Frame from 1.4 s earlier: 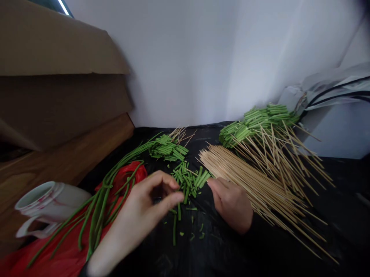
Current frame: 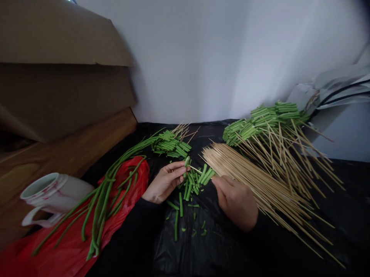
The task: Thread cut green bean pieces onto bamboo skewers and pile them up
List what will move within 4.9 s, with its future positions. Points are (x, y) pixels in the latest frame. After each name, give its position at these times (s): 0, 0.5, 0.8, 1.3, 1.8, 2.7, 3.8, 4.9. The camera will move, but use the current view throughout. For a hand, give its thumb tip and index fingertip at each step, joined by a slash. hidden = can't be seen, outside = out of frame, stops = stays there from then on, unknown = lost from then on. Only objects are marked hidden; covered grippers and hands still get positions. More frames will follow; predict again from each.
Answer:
cut green bean piece: (187, 163) (187, 164) (186, 166) (186, 166) (187, 166) (189, 167) (197, 173) (201, 169)
left hand: (187, 170)/(186, 164) (186, 169)/(186, 164) (186, 168)/(187, 164) (186, 169)/(188, 165) (186, 168)/(187, 165) (188, 169)/(189, 170) (199, 177)/(196, 177) (188, 170)/(188, 169)

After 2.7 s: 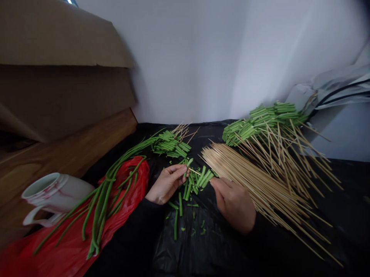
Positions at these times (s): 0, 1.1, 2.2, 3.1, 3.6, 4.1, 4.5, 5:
cut green bean piece: (188, 166) (197, 173) (200, 169) (198, 171) (198, 171) (198, 172) stops
cut green bean piece: hidden hidden hidden (184, 163) (186, 163) (187, 164) (189, 165) (195, 170)
left hand: (187, 168)/(189, 169) (198, 176)/(196, 176) (187, 170)/(188, 169) (184, 167)/(184, 163) (185, 168)/(184, 164) (188, 170)/(187, 166) (189, 169)/(188, 168) (195, 174)/(194, 174)

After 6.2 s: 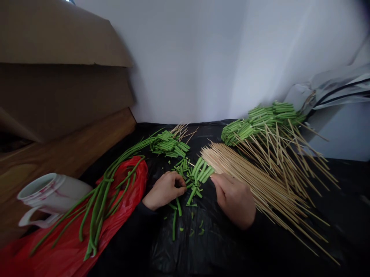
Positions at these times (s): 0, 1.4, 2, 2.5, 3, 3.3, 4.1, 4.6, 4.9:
bamboo skewer with green bean pieces: (207, 174) (204, 179) (203, 181) (203, 181) (204, 182) (203, 182) (210, 171) (208, 172) (205, 176)
cut green bean piece: (197, 166) (193, 171) (193, 173) (193, 173) (193, 173) (194, 174) hidden hidden hidden
cut green bean piece: hidden (183, 166) (186, 166) (185, 167) (187, 167) (187, 168) (199, 162) (197, 163) (193, 167)
left hand: (187, 188)/(185, 188) (183, 167)/(185, 164) (186, 170)/(186, 168) (186, 169)/(186, 169) (187, 171)/(188, 171) (188, 171)/(189, 172) (197, 199)/(188, 195) (186, 173)/(185, 175) (182, 167)/(184, 166)
right hand: (218, 181)/(211, 181) (214, 185)/(207, 185) (214, 186)/(208, 188) (214, 187)/(207, 188) (214, 187)/(208, 191) (214, 188)/(208, 192) (221, 178)/(214, 178) (219, 180)/(212, 181) (216, 183)/(209, 184)

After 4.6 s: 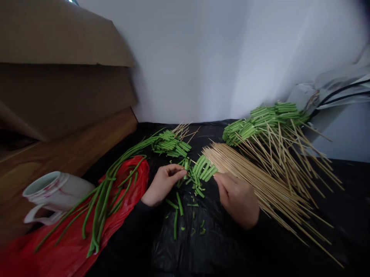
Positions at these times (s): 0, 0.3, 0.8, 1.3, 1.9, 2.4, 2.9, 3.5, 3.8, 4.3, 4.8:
bamboo skewer with green bean pieces: (210, 172) (207, 176) (205, 179) (205, 180) (205, 182) (205, 182) (204, 182) (208, 174) stops
cut green bean piece: (199, 163) (194, 167) (193, 170) (193, 171) (193, 172) (193, 173) (193, 173) hidden hidden hidden hidden
left hand: (188, 173)/(187, 175) (183, 167)/(186, 166) (184, 168)/(185, 166) (185, 168)/(185, 166) (188, 170)/(188, 169) (187, 171)/(186, 169) (190, 174)/(190, 172) (180, 173)/(176, 178) (177, 172)/(176, 175) (176, 177)/(175, 178) (177, 169)/(179, 166)
right hand: (220, 180)/(213, 181) (217, 184)/(210, 184) (216, 186)/(208, 185) (216, 187)/(209, 187) (216, 187)/(208, 188) (215, 188)/(208, 190) (214, 187)/(208, 190) (220, 182)/(213, 183) stops

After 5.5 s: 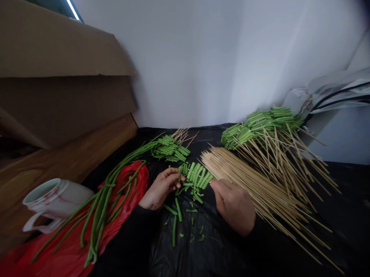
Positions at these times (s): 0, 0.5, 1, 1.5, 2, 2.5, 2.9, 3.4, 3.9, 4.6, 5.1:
cut green bean piece: hidden hidden hidden hidden hidden hidden hidden (180, 167) (183, 169) (184, 172) (186, 173)
left hand: (181, 174)/(180, 173) (185, 179)/(190, 179) (186, 177)/(187, 179) (181, 176)/(182, 181) (181, 177)/(187, 172) (179, 171)/(182, 165) (186, 178)/(189, 170) (180, 170)/(180, 166) (182, 171)/(183, 167) (184, 174)/(184, 172) (186, 175)/(185, 174)

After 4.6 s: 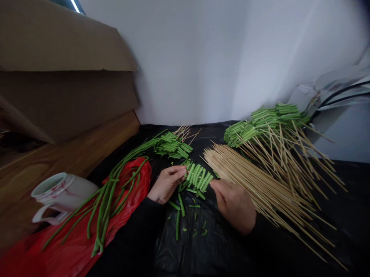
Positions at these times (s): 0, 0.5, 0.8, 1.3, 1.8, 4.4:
bamboo skewer with green bean pieces: (206, 182) (206, 182) (207, 182) (207, 180) (206, 172) hidden
bunch of long uncut green beans: (113, 178) (113, 178) (113, 178) (113, 178) (113, 178) (101, 148)
left hand: (187, 171)/(187, 168) (189, 171)/(188, 170) (191, 173)/(190, 173) (194, 176)/(191, 173) (188, 173)/(185, 173) (125, 131)/(117, 130)
right hand: (217, 187)/(210, 189) (217, 187)/(210, 189) (218, 188)/(211, 191) (217, 184)/(210, 186) (227, 175)/(220, 173) (218, 183)/(211, 172)

